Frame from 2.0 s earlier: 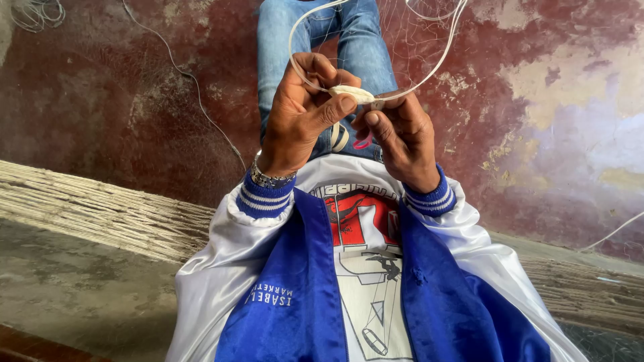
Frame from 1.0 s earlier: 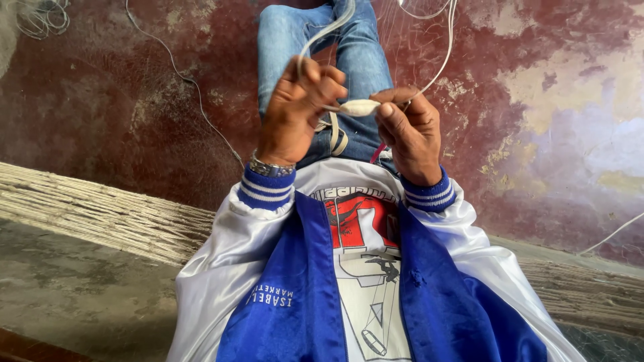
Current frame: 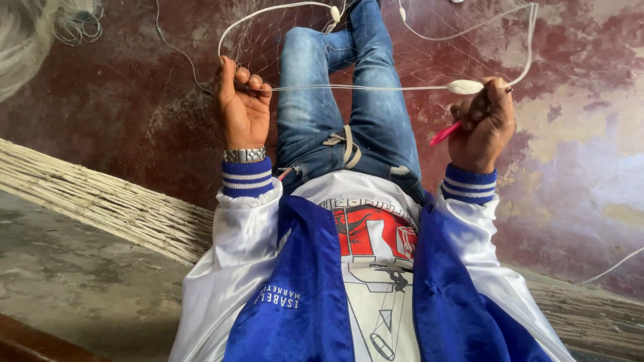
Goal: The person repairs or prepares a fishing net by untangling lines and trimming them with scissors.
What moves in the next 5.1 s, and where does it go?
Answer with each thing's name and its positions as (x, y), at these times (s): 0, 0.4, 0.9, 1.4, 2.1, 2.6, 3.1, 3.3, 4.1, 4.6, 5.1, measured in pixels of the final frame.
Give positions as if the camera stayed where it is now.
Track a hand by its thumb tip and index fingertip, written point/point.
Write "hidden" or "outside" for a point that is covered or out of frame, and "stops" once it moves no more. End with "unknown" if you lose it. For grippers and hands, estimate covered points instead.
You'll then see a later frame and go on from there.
fishing net with white cord and floats: (367, 87) (367, 104) (370, 105) (365, 106) (360, 92) (377, 82) (383, 94) (385, 95) (385, 93) (383, 86) (386, 90)
pink-handled scissors: (458, 126) (442, 129) (455, 136) (455, 129) (449, 128) (398, 151) (399, 162) (398, 161) (410, 149) (419, 141) (401, 139)
left hand: (224, 60)/(232, 70) (245, 90)/(251, 92) (249, 83)/(258, 95) (231, 82)/(239, 88) (276, 74)/(282, 78) (365, 112)/(362, 105) (377, 124)/(362, 109) (379, 129)/(360, 115) (372, 123)/(356, 110) (368, 114)/(352, 104) (372, 119)/(357, 107)
right hand: (498, 82)/(484, 88) (474, 102)/(467, 101) (487, 114)/(480, 114) (488, 105)/(483, 107) (484, 99)/(468, 98) (412, 105)/(395, 90) (422, 120)/(410, 111) (414, 138)/(408, 133) (402, 137)/(396, 126) (400, 131)/(392, 121) (392, 134)/(394, 126)

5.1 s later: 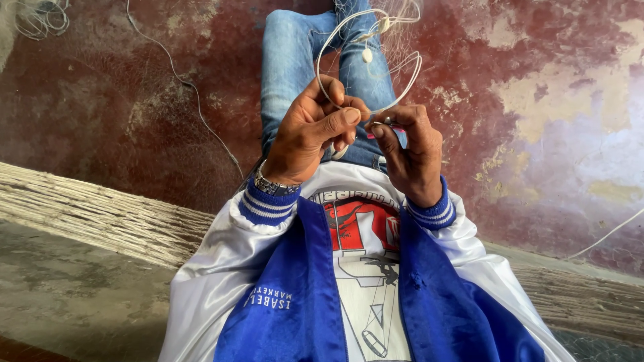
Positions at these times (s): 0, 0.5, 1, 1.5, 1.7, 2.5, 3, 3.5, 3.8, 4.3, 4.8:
pink-handled scissors: (387, 132) (383, 139) (376, 145) (380, 147) (381, 145) (387, 140) (384, 143) (381, 142) (381, 142) (381, 143) (385, 157)

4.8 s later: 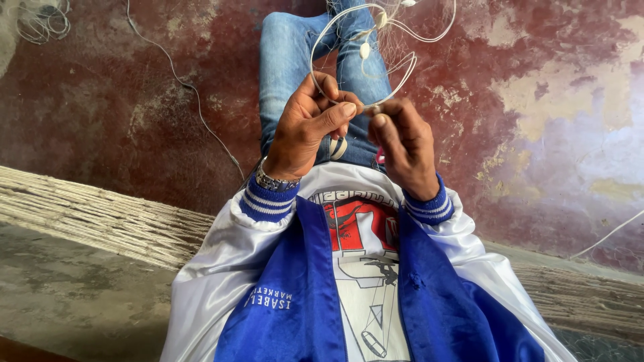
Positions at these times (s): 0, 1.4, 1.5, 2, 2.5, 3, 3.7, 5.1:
fishing net with white cord and floats: (367, 75) (351, 80) (350, 87) (331, 105) (335, 119) (358, 81) (353, 85) (276, 123)
pink-handled scissors: (383, 155) (428, 115) (428, 118) (429, 124) (436, 143) (472, 128) (389, 143) (376, 139)
left hand: (351, 106)/(335, 96) (239, 70)/(249, 69) (235, 79)/(244, 80) (178, 102)/(190, 108) (173, 97)/(184, 102) (212, 54)/(221, 55) (290, 65)/(303, 62) (108, 133)/(117, 124)
right hand: (381, 117)/(370, 114) (453, 79)/(450, 85) (448, 85)/(446, 87) (452, 95)/(450, 100) (461, 119)/(458, 121) (505, 101)/(501, 103) (387, 100)/(362, 77) (376, 92)/(380, 90)

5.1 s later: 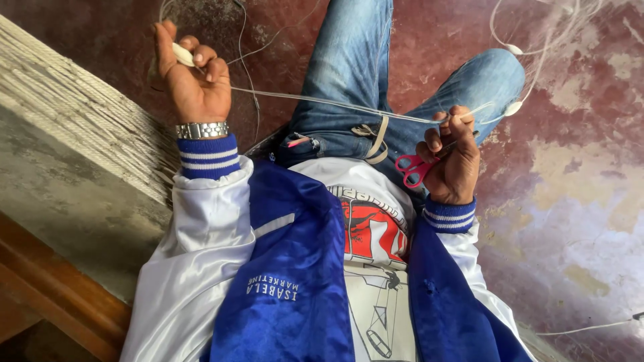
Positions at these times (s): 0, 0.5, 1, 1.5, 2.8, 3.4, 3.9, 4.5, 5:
fishing net with white cord and floats: (337, 103) (335, 108) (338, 108) (337, 110) (422, 122) (405, 55) (419, 84) (414, 104) (356, 102)
pink-handled scissors: (428, 163) (425, 163) (426, 164) (428, 163) (420, 169) (420, 163) (415, 166) (414, 151) (414, 150)
left hand: (157, 33)/(168, 26) (155, 30)/(167, 25) (154, 32)/(167, 30) (155, 32)/(168, 30) (376, 102)/(397, 101) (281, 68)/(295, 58) (301, 162)/(306, 159) (260, 63)/(265, 45) (236, 46)/(240, 42)
right hand: (453, 118)/(456, 117) (442, 122)/(452, 114) (444, 123)/(456, 125) (449, 124)/(456, 122) (426, 129)/(425, 126) (452, 110)/(434, 113) (437, 115)/(420, 98) (445, 102)/(437, 95) (434, 104)/(436, 111)

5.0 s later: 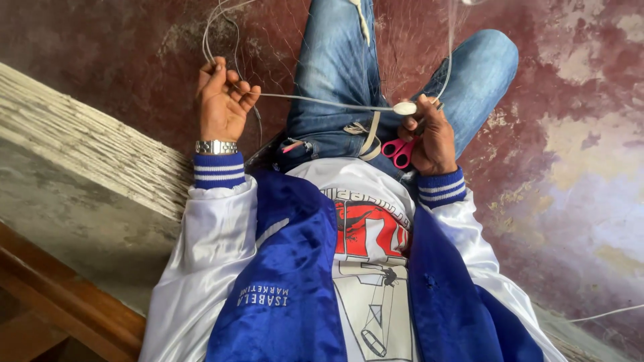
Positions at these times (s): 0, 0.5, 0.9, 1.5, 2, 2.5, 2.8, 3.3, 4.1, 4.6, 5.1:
fishing net with white cord and floats: (342, 105) (340, 110) (334, 112) (347, 92) (365, 98) (375, 115) (376, 104) (372, 106) (373, 114) (376, 121) (374, 115)
pink-handled scissors: (406, 146) (406, 149) (407, 151) (433, 139) (440, 132) (444, 131) (442, 132) (441, 129) stops
left hand: (221, 66)/(224, 62) (221, 63)/(222, 58) (225, 63)/(233, 54) (243, 66)/(251, 65) (275, 91)/(279, 94) (277, 91)/(284, 116) (264, 71)/(271, 95) (258, 74)/(262, 96) (255, 65)/(266, 88) (267, 71)/(279, 95) (287, 104)/(266, 89)
right hand: (421, 97)/(423, 104) (418, 103)/(423, 114) (429, 108)/(429, 115) (446, 109)/(450, 96) (477, 94)/(474, 76) (487, 94)/(478, 88) (484, 94)/(475, 88) (473, 90)/(464, 89) (463, 91)/(454, 86) stops

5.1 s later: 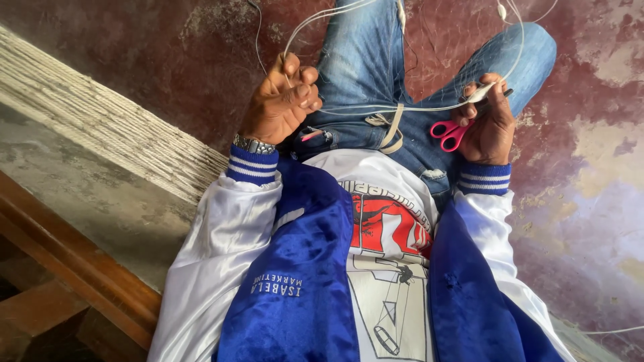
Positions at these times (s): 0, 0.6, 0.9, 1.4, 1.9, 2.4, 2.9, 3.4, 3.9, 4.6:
fishing net with white cord and floats: (397, 108) (393, 104) (396, 91) (422, 114) (453, 112) (486, 112) (399, 109) (379, 106) (372, 95) (373, 88)
pink-handled scissors: (462, 127) (463, 126) (459, 133) (427, 150) (408, 142) (362, 127) (318, 112) (286, 100) (274, 95) (274, 102)
left hand: (309, 92)/(288, 75) (299, 71)/(280, 67) (278, 60)/(271, 54) (322, 82)/(336, 80) (392, 158)/(416, 130) (385, 83)/(410, 84) (327, 65)/(330, 64) (278, 47)/(290, 46) (268, 43)/(277, 47) (273, 45)/(281, 54)
right hand: (497, 87)/(487, 80) (498, 85)/(486, 79) (500, 94)/(484, 82) (441, 118)/(439, 108) (471, 118)/(464, 104) (496, 117)/(493, 108) (445, 119)/(449, 109) (450, 111)/(449, 112) (452, 112)/(450, 111) (461, 102)/(454, 100)

